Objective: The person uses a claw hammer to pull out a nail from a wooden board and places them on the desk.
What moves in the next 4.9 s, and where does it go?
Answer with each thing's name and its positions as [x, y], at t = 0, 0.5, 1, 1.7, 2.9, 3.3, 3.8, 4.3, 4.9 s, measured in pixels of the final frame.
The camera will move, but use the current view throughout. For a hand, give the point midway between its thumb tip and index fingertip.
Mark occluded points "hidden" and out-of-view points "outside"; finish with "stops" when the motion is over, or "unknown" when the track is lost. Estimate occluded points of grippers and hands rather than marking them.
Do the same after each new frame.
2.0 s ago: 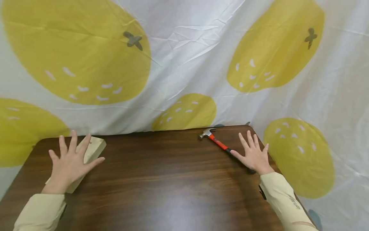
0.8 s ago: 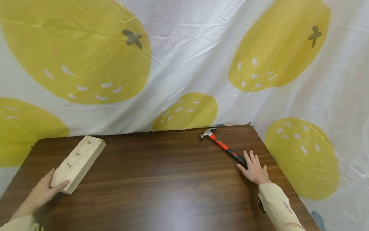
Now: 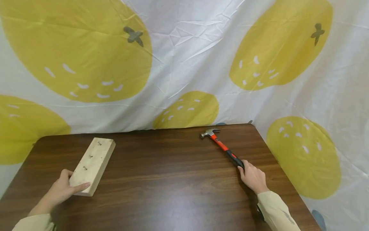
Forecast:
wooden board: [93, 166] [106, 167] [120, 169] [142, 169] [166, 166] [163, 162] stops
red and black claw hammer: [224, 148] [223, 150] [222, 149] [219, 150] [202, 153] [188, 163] [179, 177] [178, 176] [181, 180]
left hand: [89, 175] [104, 178] [120, 179] [145, 180] [167, 157] [182, 156] [178, 170] [172, 177] [185, 177]
right hand: [239, 162] [238, 164] [238, 164] [236, 164] [224, 166] [215, 174] [206, 182] [210, 162] [185, 160]

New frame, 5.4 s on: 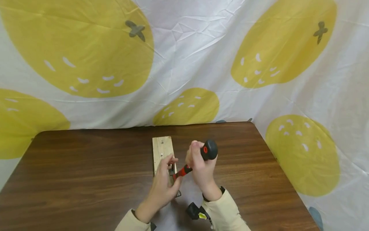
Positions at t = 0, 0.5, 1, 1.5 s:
wooden board: [163, 155] [164, 163] stops
red and black claw hammer: [187, 169] [184, 162] [177, 148] [173, 135]
left hand: [180, 162] [163, 167] [163, 169] [162, 171]
right hand: [195, 149] [189, 136] [176, 117] [172, 105]

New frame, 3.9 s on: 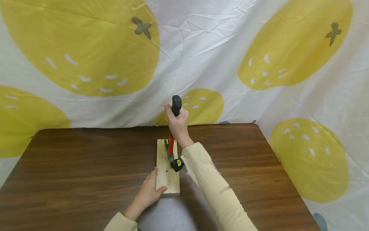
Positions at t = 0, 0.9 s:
red and black claw hammer: [173, 135] [186, 143]
right hand: [171, 111] [195, 125]

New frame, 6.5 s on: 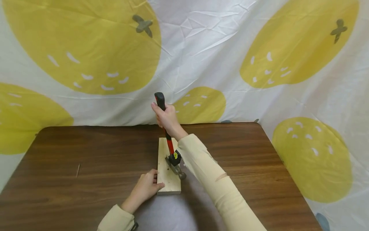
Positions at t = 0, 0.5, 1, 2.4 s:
red and black claw hammer: [168, 137] [166, 136] [165, 135] [178, 151]
right hand: [159, 110] [156, 108] [156, 107] [179, 131]

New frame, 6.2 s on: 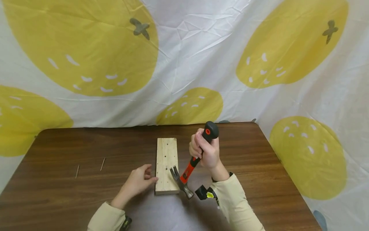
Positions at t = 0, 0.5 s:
red and black claw hammer: [193, 163] [183, 159]
left hand: [158, 168] [163, 175]
right hand: [199, 137] [180, 133]

